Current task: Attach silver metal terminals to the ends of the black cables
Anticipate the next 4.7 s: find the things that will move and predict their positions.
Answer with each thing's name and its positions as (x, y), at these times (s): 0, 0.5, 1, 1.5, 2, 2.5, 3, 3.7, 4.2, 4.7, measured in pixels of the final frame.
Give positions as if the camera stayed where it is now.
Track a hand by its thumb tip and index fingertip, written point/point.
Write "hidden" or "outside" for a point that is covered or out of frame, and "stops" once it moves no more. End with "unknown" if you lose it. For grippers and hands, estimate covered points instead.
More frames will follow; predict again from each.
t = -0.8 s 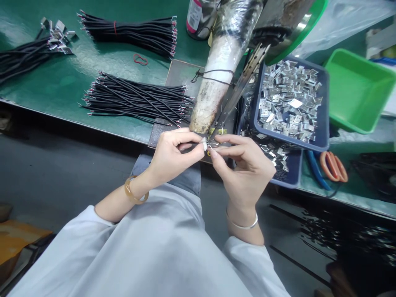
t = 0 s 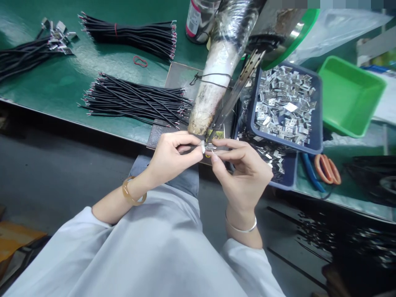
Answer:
black cable: (186, 148) (186, 148) (184, 150) (179, 157) (182, 151) (182, 154) (186, 177) (179, 162) (189, 166) (185, 167)
silver metal terminal: (210, 148) (211, 146) (210, 151) (206, 152) (208, 146) (207, 150) (216, 194) (215, 169) (215, 156) (214, 165)
left hand: (201, 148)/(206, 155) (202, 146)/(203, 156) (203, 153)/(206, 159) (201, 157)/(201, 156) (199, 150)/(202, 150) (201, 155)/(201, 153) (213, 198)/(201, 184) (207, 161)/(193, 162) (201, 163)/(197, 173) (205, 169)/(205, 175)
right hand: (210, 154)/(213, 160) (208, 150)/(210, 156) (209, 156)/(212, 163) (205, 156)/(207, 160) (207, 149)/(207, 154) (206, 155)/(206, 160) (260, 155)/(258, 163) (265, 161)/(269, 164) (216, 158)/(207, 165) (216, 161)/(214, 162)

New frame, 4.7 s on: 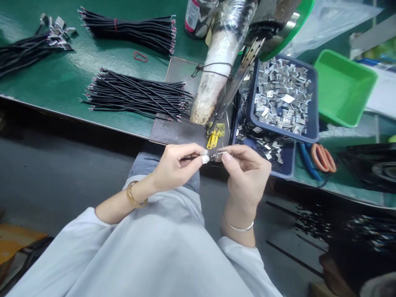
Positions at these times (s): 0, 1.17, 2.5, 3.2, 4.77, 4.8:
black cable: (188, 158) (188, 141) (194, 179) (194, 161) (181, 152) (182, 152)
silver metal terminal: (216, 155) (212, 138) hidden hidden hidden hidden
left hand: (208, 158)/(208, 164) (202, 138)/(206, 145) unknown
right hand: (219, 150)/(216, 153) (211, 142)/(212, 144) (191, 174)/(197, 182) (215, 168)/(211, 177) (297, 107)/(303, 111) (298, 109)/(305, 113)

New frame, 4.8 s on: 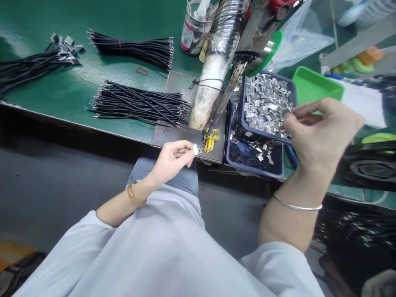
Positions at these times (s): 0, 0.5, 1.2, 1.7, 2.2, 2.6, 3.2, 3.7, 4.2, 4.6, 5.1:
black cable: (183, 155) (187, 155) (183, 158) (185, 157) (183, 161) (183, 153) (187, 145) (187, 141) (187, 145) stops
silver metal terminal: (286, 124) (210, 153) (206, 148) (205, 151) (203, 150) (202, 152) (207, 142) (211, 138) (207, 141) stops
left hand: (206, 153)/(195, 157) (215, 153)/(206, 158) (205, 154)/(201, 155) (203, 156)/(203, 160) (205, 154)/(201, 160) (211, 155)/(200, 154) (209, 144)/(204, 148) (210, 140)/(204, 146) (203, 143)/(204, 148) (202, 146)/(203, 151) (202, 146)/(203, 151)
right hand: (281, 116)/(287, 119) (213, 155)/(217, 162) (208, 151)/(207, 152) (207, 154)/(206, 152) (206, 156)/(204, 156) (207, 160)/(208, 160) (208, 149)/(209, 155) (207, 146)/(207, 152) (207, 144)/(208, 147) (219, 147)/(218, 147) (206, 149)/(209, 151)

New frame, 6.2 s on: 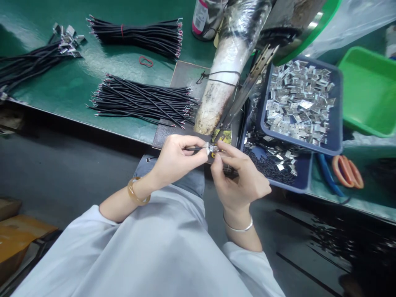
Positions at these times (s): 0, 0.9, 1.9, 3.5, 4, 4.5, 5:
black cable: (190, 149) (184, 168) (191, 152) hidden hidden hidden hidden
black cable: hidden hidden hidden hidden (155, 123) (107, 129) (181, 161)
silver metal terminal: (214, 149) (209, 167) (216, 147) hidden hidden hidden hidden
thin silver wire: hidden hidden hidden hidden (272, 96) (275, 99) (278, 102)
left hand: (209, 151)/(211, 157) (207, 170)/(209, 175) (204, 148)/(209, 154) unknown
right hand: (214, 154)/(214, 160) (213, 167)/(211, 170) (214, 153)/(216, 156) unknown

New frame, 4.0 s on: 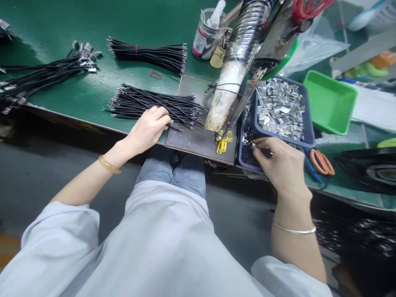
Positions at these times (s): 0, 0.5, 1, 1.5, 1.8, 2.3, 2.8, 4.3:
black cable: (167, 125) (153, 121) (195, 155) (199, 157) (198, 157) (200, 158) (200, 157) (201, 145)
silver metal terminal: hidden hidden (253, 147) (266, 151) (248, 148) (234, 150) (229, 147) (223, 143)
thin silver wire: (263, 103) (265, 106) (267, 108) (269, 125) (253, 125) (246, 128) (236, 133) hidden
left hand: (165, 123)/(170, 126) (170, 109)/(182, 91) (218, 152)/(214, 152) (221, 154)/(215, 154) (225, 152)/(214, 159) (223, 156)/(217, 158) (232, 157)/(221, 159) (219, 144)/(220, 151)

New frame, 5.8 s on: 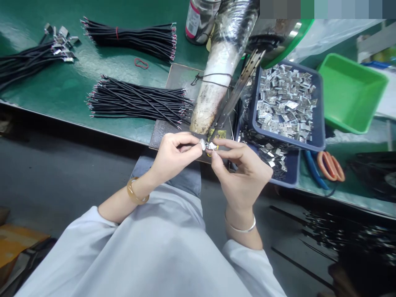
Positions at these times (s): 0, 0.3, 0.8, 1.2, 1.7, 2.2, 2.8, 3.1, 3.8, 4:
black cable: (185, 146) (186, 145) (186, 147) (186, 145) (182, 156) (186, 153) (187, 153) (188, 150) (184, 176) (188, 161)
silver metal terminal: (213, 146) (212, 145) (212, 147) (213, 145) (211, 152) (211, 147) (210, 148) (212, 146) (217, 195) (220, 168)
thin silver wire: hidden hidden (234, 128) hidden hidden hidden hidden hidden (262, 91) (263, 91)
left hand: (202, 146)/(206, 155) (202, 145)/(204, 154) (201, 146)/(207, 155) (203, 145)/(206, 153) (205, 154)/(202, 154) (199, 150)/(204, 153) (201, 150)/(206, 153) (200, 148)/(206, 150) (215, 191)/(203, 190) (220, 173)/(206, 168)
right hand: (211, 152)/(212, 158) (210, 152)/(212, 157) (211, 154)/(214, 162) (211, 152)/(212, 159) (211, 155)/(212, 163) (209, 150)/(210, 157) (207, 154)/(209, 159) (209, 151)/(211, 160) (251, 146)/(252, 152) (249, 146)/(248, 149)

